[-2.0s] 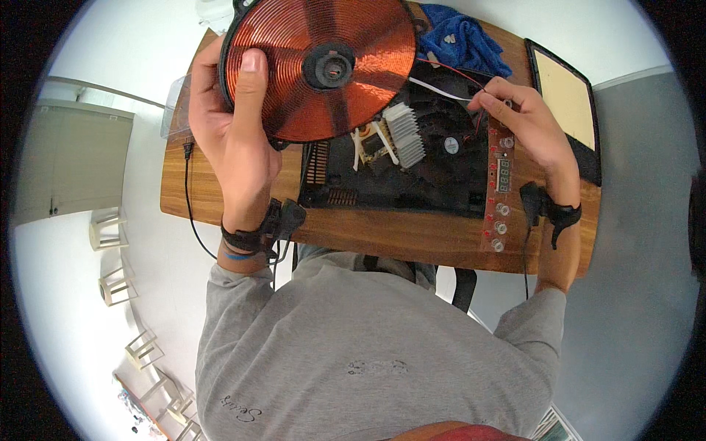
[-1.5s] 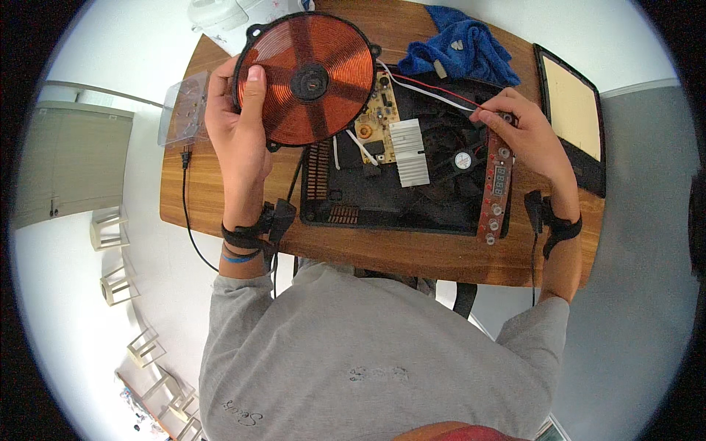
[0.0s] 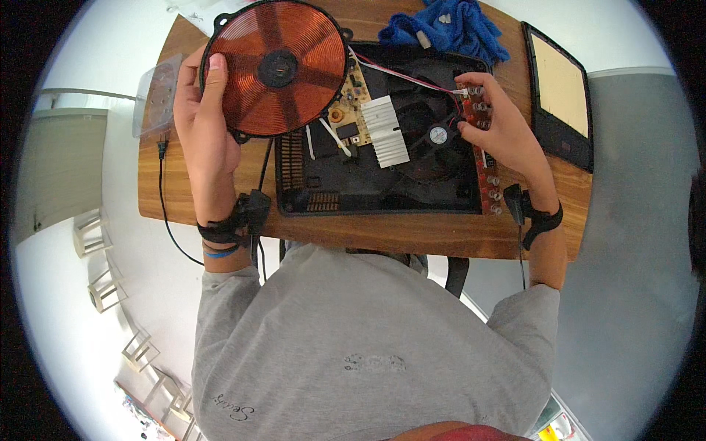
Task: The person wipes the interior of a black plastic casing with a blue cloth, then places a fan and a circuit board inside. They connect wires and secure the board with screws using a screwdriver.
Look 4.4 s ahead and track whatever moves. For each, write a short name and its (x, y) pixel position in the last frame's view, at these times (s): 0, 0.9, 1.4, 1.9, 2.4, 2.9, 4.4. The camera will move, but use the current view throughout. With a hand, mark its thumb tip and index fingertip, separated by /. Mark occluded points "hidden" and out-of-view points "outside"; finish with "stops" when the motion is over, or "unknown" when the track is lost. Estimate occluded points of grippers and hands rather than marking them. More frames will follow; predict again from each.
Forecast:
round copper induction coil: (277, 68) (280, 68) (308, 77) (312, 72) (315, 83) stops
long red control panel board: (484, 154) (474, 140) (486, 130) (476, 126) (470, 129) (463, 133) (446, 62)
yellow circuit board with heatsink: (362, 112) (362, 112) (362, 112) (362, 112) (362, 112) (375, 133) (353, 151)
left hand: (211, 60)/(218, 47) (212, 61)/(221, 45) (253, 55)/(263, 47) (270, 63)/(264, 44) (310, 121)/(311, 81) (342, 160)/(380, 136) (308, 194)/(351, 172)
right hand: (462, 124)/(458, 81) (446, 119)/(423, 79) (458, 102)/(468, 51) (466, 111)/(467, 72) (477, 145)/(472, 108) (480, 152)/(459, 123) (478, 77)/(474, 46)

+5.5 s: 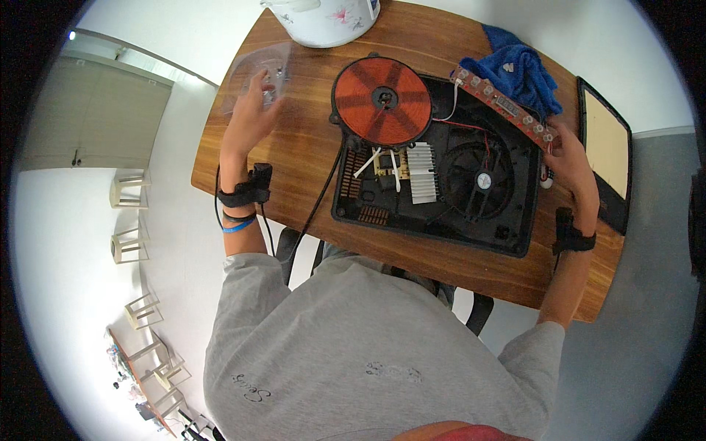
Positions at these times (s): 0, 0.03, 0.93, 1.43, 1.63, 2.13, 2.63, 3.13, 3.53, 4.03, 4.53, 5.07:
long red control panel board: (506, 107) (506, 107) (507, 104) (509, 105) (510, 107) (515, 112) (527, 131) (520, 121) (517, 118) (524, 127) (518, 116) (514, 119)
clear plastic screw tray: (259, 79) (262, 80) (297, 108) (301, 105) stops
left hand: (283, 97)/(267, 71) (286, 97)/(271, 71) (301, 129)/(313, 103) (303, 124)/(308, 109) (295, 131)/(303, 118) (296, 121)/(305, 112) (299, 128)/(311, 119) (311, 124)/(324, 115) (307, 118)/(328, 102) (325, 104)/(335, 100) (334, 103)/(336, 99) (328, 104)/(329, 103)
right hand: (549, 149)/(548, 118) (549, 149)/(548, 118) (549, 147)/(546, 124) (550, 150)/(547, 126) (549, 151)/(547, 125) (552, 148)/(550, 128) (560, 165)/(558, 141) (559, 172)/(553, 142) (555, 173)/(551, 142) (559, 173)/(555, 144) (555, 177)/(553, 146) (550, 177)/(550, 148)

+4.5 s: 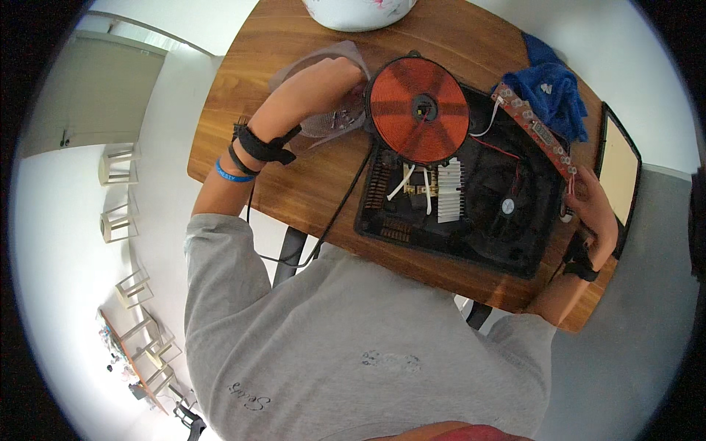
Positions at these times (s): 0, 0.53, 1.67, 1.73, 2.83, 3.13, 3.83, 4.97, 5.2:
long red control panel board: (539, 129) (539, 133) (539, 130) (538, 130) (538, 130) (540, 131) (548, 135) (556, 206) (556, 204)
yellow circuit board with heatsink: (434, 184) (434, 184) (434, 184) (434, 184) (434, 184) (434, 184) (451, 187) (464, 193) (468, 194)
left hand: (350, 92)/(352, 87) (344, 92)/(345, 91) (330, 100)/(339, 98) (329, 101)/(338, 100) (329, 102)/(346, 88) (333, 97)/(331, 91) (432, 225)/(443, 208) (483, 222)/(489, 203) (436, 141)/(431, 122)
right hand: (566, 197)/(570, 166) (562, 196)/(567, 167) (561, 199)/(566, 166) (561, 200)/(566, 166) (561, 201)/(566, 167) (564, 204)/(569, 169) (566, 181)/(571, 147) (515, 247)/(526, 205) (523, 239)/(532, 197)

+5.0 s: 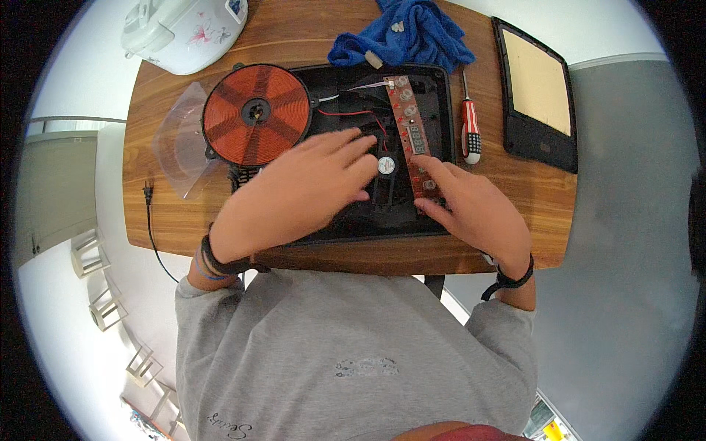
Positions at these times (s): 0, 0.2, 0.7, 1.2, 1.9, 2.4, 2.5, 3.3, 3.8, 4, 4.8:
round copper induction coil: (256, 112) (256, 112) (263, 115) (272, 111) (290, 108) (249, 83) (240, 86) (210, 119) (212, 119) (216, 119) (236, 114)
long red control panel board: (415, 140) (409, 138) (404, 141) (406, 144) (404, 148) (403, 144) (400, 143) (383, 159) stops
yellow circuit board with heatsink: (297, 175) (292, 175) (292, 175) (292, 175) (292, 175) (292, 175) (292, 175) (292, 175) (285, 155) (287, 153) (307, 151)
left hand: (359, 192)/(355, 171) (273, 137)/(260, 122) (241, 101)/(228, 105) (239, 91)/(235, 89) (246, 84)/(245, 83) (193, 79)/(196, 76) (183, 84)/(186, 81) (160, 119)/(160, 119) (161, 119)/(162, 119) (165, 118)/(165, 117) (186, 109)/(188, 109)
right hand: (423, 203)/(414, 155) (428, 191)/(419, 144) (409, 127)/(399, 96) (410, 136)/(410, 105) (415, 141)/(420, 114) (417, 135)/(422, 110) (417, 137)/(421, 111) (339, 99)/(322, 85) (288, 101)/(296, 92) (288, 97)/(301, 93) (300, 93)/(314, 90)

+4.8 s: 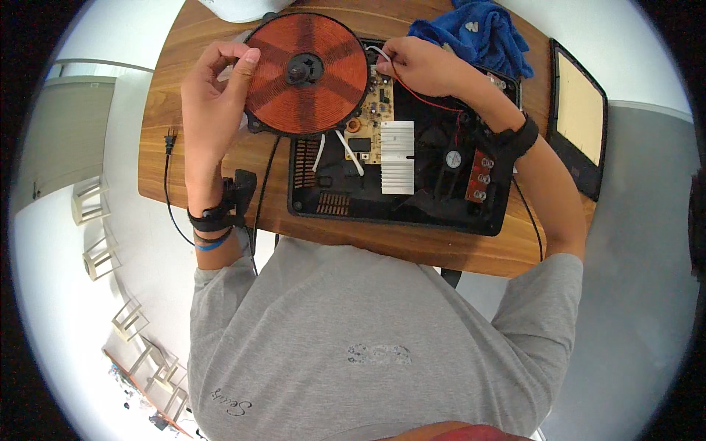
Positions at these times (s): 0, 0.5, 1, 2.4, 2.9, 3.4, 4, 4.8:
round copper induction coil: (306, 72) (314, 68) (338, 82) (341, 65) stops
long red control panel board: (482, 163) (482, 163) hidden (505, 148) (496, 149) (496, 151) (490, 151) (486, 150)
yellow circuit board with heatsink: (377, 127) (376, 124) (380, 150) stops
small metal screw: hidden hidden hidden hidden hidden hidden (518, 96) (503, 94)
left hand: (253, 52)/(253, 54) (263, 48)/(262, 51) (298, 62)/(291, 66) (479, 108)/(480, 95) (477, 106)/(480, 93) (490, 100)/(490, 87) (517, 95)/(499, 74) (490, 100)/(487, 88)
right hand: (371, 67)/(383, 67) (376, 65)/(387, 66) (435, 72)/(430, 45) (490, 118)/(503, 85) (499, 118)/(505, 89) (501, 118)/(508, 94) (517, 96)/(518, 85) (510, 97)/(509, 87)

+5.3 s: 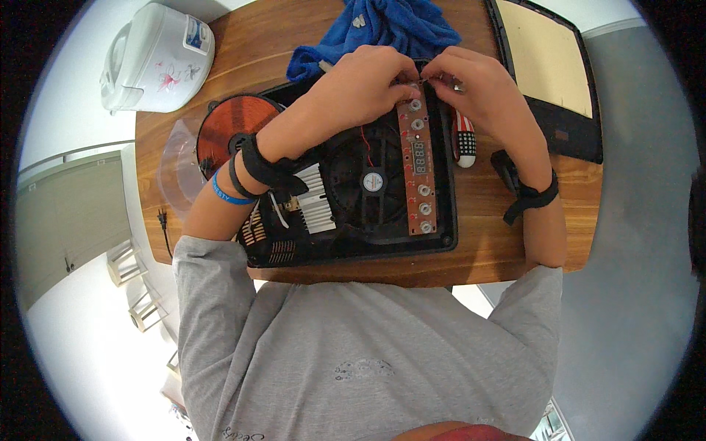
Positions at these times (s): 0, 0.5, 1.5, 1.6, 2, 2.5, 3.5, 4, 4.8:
long red control panel board: (419, 157) (419, 158) (420, 155) (421, 154) (418, 181) stops
small metal screw: (421, 80) (422, 83) hidden hidden hidden (196, 153) (205, 158) (193, 154) (192, 173)
left hand: (415, 94)/(411, 77) (417, 91)/(413, 76) (409, 89)/(418, 69) (409, 86)/(416, 68) (397, 117)/(397, 103) (200, 160)/(192, 158) (198, 165)/(197, 158) (192, 161)/(187, 162) (192, 174)/(173, 181)
right hand: (438, 82)/(430, 70) (435, 88)/(431, 75) (429, 84)/(429, 70) (429, 78)/(432, 65) (418, 122)/(416, 104) (342, 150)/(324, 141) (342, 132)/(333, 122) (356, 132)/(349, 122) (355, 144)/(347, 132)

